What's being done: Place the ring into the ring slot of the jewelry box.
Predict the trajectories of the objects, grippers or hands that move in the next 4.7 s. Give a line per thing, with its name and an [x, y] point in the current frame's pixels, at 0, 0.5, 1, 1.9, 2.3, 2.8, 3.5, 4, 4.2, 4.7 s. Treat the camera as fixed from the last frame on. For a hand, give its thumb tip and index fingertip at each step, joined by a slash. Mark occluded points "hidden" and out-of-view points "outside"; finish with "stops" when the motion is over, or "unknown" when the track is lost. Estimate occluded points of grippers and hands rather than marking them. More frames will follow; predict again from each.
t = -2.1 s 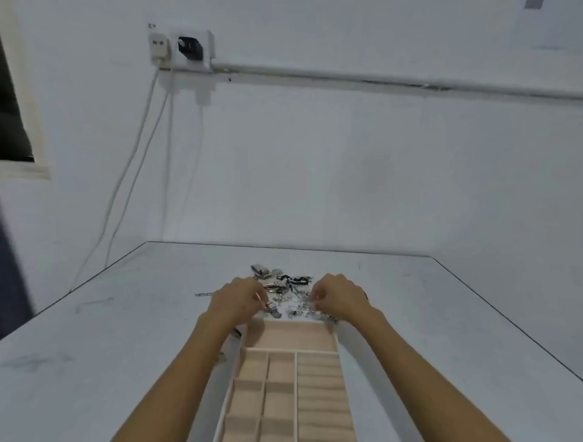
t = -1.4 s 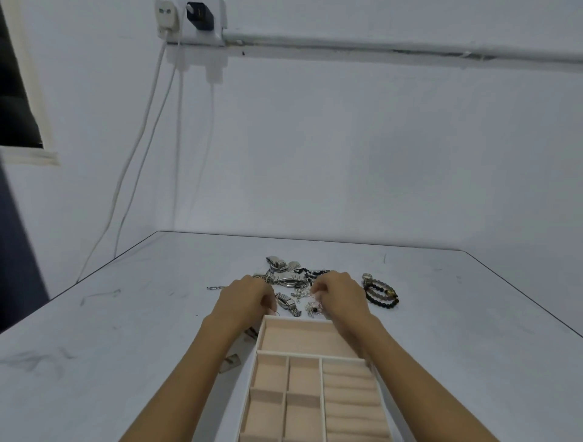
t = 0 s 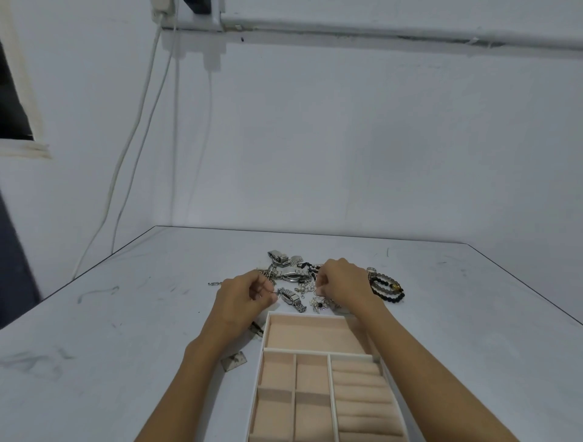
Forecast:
thin metal ring: hidden hidden [345, 291] [362, 369] [362, 372] [369, 372] stops
thin metal ring: [275, 292] [278, 290] [324, 301] [331, 316] [335, 332] [343, 356] [346, 370] stops
left hand: [276, 295]/[273, 293] [280, 291]/[277, 289] [326, 306]/[322, 300] [328, 321]/[327, 315] [336, 332]/[332, 326] [348, 357]/[345, 348] [347, 364]/[357, 365] [328, 339]/[344, 334] [245, 293]/[254, 290] [257, 297]/[261, 295]
right hand: [319, 286]/[318, 284] [330, 285]/[322, 280] [354, 289]/[345, 289] [363, 362]/[354, 361] [361, 362]/[355, 362] [391, 372]/[384, 340] [422, 396]/[384, 334] [385, 374]/[381, 336] [400, 350]/[390, 350] [310, 286]/[306, 282]

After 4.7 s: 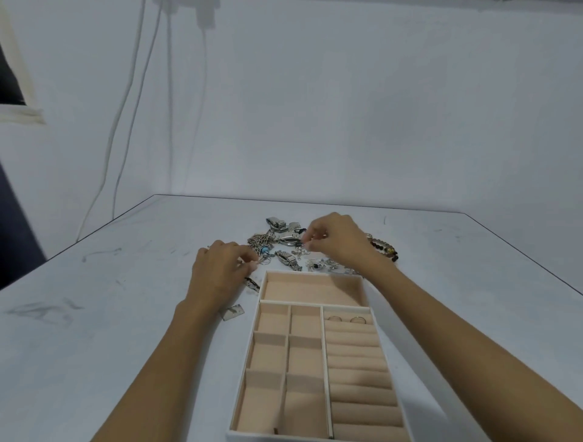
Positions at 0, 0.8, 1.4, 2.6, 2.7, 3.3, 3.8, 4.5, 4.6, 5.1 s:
thin metal ring: hidden hidden [268, 258] [356, 316] [356, 316] [357, 327] stops
thin metal ring: hidden hidden [260, 264] [322, 284] [323, 288] [320, 284] [322, 288] [336, 318] [336, 322] [338, 326]
left hand: [255, 258]/[258, 256] [262, 254]/[262, 252] [259, 255]/[262, 256] [322, 278]/[324, 277] [324, 281]/[326, 280] [321, 279]/[324, 277] [323, 279]/[325, 278] [342, 315]/[341, 308] [341, 318]/[342, 312] [345, 322]/[349, 321]
right hand: [305, 247]/[301, 243] [275, 256]/[264, 255] [270, 259]/[266, 256] [354, 315]/[360, 313] [356, 318]/[358, 316] [358, 328]/[359, 328] [369, 322]/[355, 326] [390, 331]/[385, 300] stops

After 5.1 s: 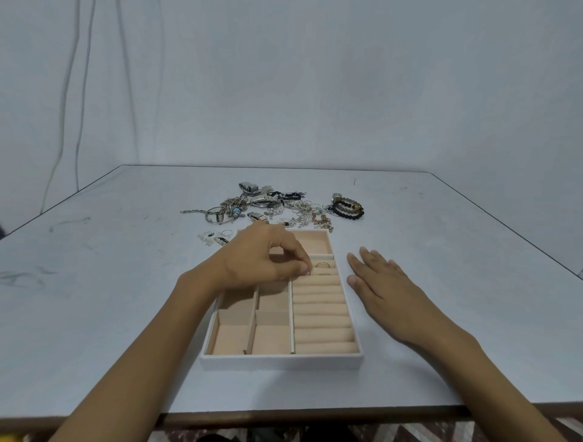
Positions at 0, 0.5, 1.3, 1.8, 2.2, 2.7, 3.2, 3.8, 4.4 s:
left hand: [309, 266]/[314, 265] [308, 268]/[311, 264] [262, 207]/[268, 206] [295, 205]/[293, 202] [289, 208]/[292, 205] [288, 209]/[293, 204] [289, 206]/[290, 204] [281, 208]/[280, 205] [283, 209]/[283, 208]
right hand: [351, 273]/[349, 248] [351, 274]/[349, 248] [340, 210]/[336, 211] [299, 210]/[296, 204] [306, 213]/[301, 207] [309, 206]/[299, 207] [305, 207]/[304, 203] [321, 201]/[312, 200] [321, 196]/[314, 194]

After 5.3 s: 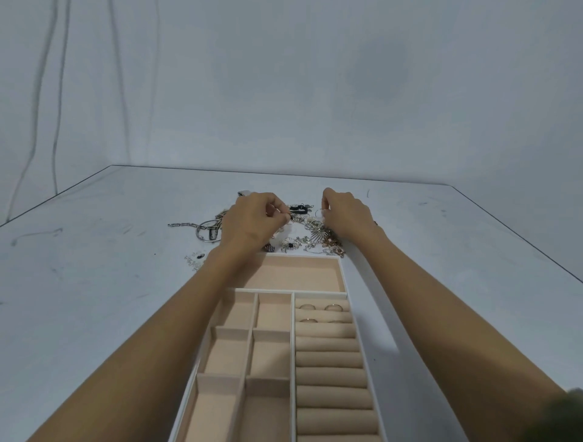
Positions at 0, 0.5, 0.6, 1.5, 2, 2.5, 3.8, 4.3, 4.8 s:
thin metal ring: [322, 213] [331, 227] [332, 236] [337, 332] [336, 337] stops
thin metal ring: [289, 221] [297, 229] [298, 236] [299, 275] [306, 291] [312, 318] [311, 329] [309, 337] [309, 337]
left hand: [287, 215]/[288, 214] [294, 226]/[294, 224] [293, 235]/[293, 234] [297, 273]/[297, 271] [308, 291]/[306, 286] [318, 323]/[314, 310] [316, 323]/[318, 321] [302, 206]/[303, 213] [309, 226]/[309, 225]
right hand: [332, 207]/[328, 205] [337, 232]/[338, 231] [339, 241]/[340, 239] [342, 324]/[337, 319] [344, 333]/[332, 335] [374, 317]/[346, 298] [365, 338]/[354, 293] [359, 237]/[353, 237] [324, 217]/[319, 210]

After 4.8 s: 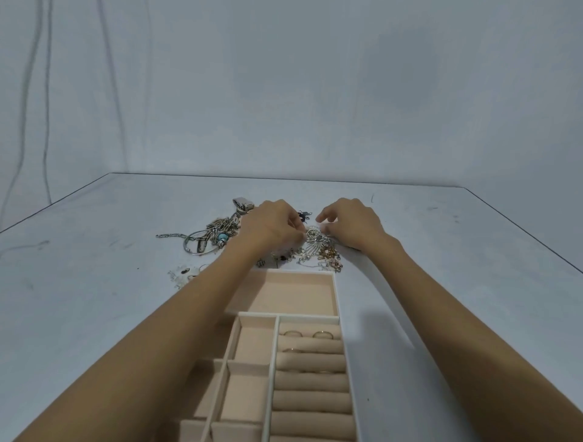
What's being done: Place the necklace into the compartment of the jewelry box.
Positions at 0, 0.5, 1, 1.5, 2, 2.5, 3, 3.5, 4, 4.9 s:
thin metal ring: hidden hidden hidden [327, 216] [339, 198] [332, 224] [316, 223] hidden hidden [315, 222]
silver chain necklace: hidden [321, 238] [316, 237] [317, 226] [312, 186] [283, 135] [255, 165] [253, 170] [238, 180] [198, 97]
gray beaded bracelet: hidden hidden hidden hidden [339, 243] [266, 248] [260, 265] [273, 255] [312, 211] [323, 251]
left hand: [304, 236]/[304, 235] [320, 230]/[321, 230] [306, 224]/[306, 226] [296, 208]/[297, 210] [295, 127]/[297, 131] [283, 26]/[288, 29] [255, 59]/[258, 64] [239, 77]/[244, 82] [246, 117]/[247, 120] outside
right hand: [321, 225]/[317, 218] [329, 233]/[323, 229] [333, 219]/[326, 223] [333, 210]/[328, 217] [348, 195]/[340, 198] [340, 222]/[332, 224] [319, 217]/[313, 222] [281, 252]/[278, 261] [323, 191]/[315, 198] [323, 219]/[315, 222]

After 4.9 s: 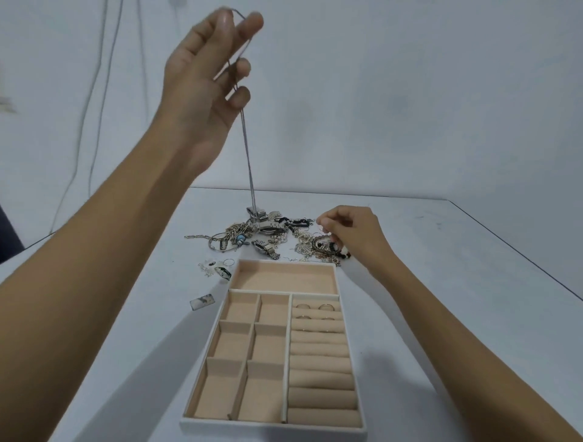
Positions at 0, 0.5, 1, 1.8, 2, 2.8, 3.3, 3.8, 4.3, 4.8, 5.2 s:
thin metal ring: [319, 223] [323, 308] [324, 342] stops
silver chain necklace: [244, 132] [202, 153] [201, 166] [219, 185] [224, 200] [236, 277] [237, 302] [239, 309] stops
left hand: [234, 22]/[236, 28] [181, 22]/[183, 37] [179, 44]/[180, 53] [209, 77]/[209, 86] [216, 96]/[215, 102] [243, 208]/[246, 209] [249, 246]/[254, 247] [247, 285]/[249, 284] [249, 302]/[251, 298] [246, 289]/[247, 290] [230, 272]/[241, 261]
right hand: [325, 221]/[319, 224] [325, 307]/[327, 305] [326, 336]/[323, 339] [361, 356]/[350, 308] [394, 394]/[362, 312] [376, 389]/[360, 312] [377, 375]/[360, 312] [376, 374]/[359, 312] [366, 360]/[360, 313] [380, 382]/[359, 312] [374, 379]/[360, 313]

